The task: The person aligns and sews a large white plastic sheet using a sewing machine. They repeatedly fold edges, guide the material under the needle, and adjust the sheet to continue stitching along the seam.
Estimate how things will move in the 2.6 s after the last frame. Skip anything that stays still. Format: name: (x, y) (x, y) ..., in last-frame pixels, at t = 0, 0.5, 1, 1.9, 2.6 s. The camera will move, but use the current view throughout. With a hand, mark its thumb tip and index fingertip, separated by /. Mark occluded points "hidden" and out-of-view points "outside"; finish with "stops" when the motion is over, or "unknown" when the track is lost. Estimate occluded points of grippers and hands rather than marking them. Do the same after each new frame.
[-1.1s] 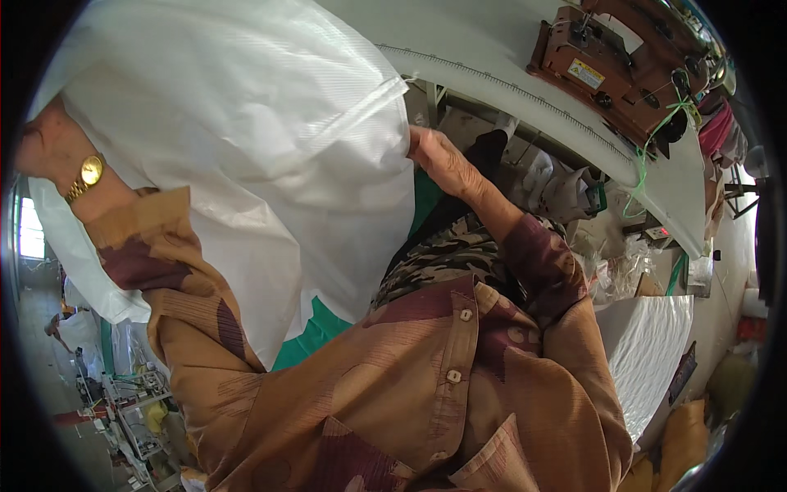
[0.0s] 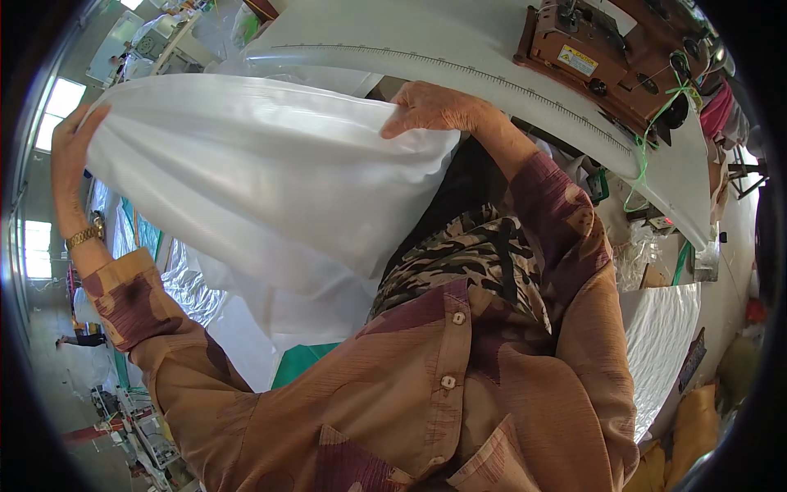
large white plastic sheet: (271, 184) (246, 198) (401, 219) (490, 210) (553, 244)
left hand: (101, 111)/(104, 109) (53, 139)/(48, 147) (129, 76)/(118, 79) (534, 189)/(528, 178) (591, 227)/(603, 211)
right hand: (383, 139)/(396, 128) (457, 136)/(463, 131) (621, 302)/(616, 292) (583, 223)/(594, 230) (579, 245)/(590, 243)

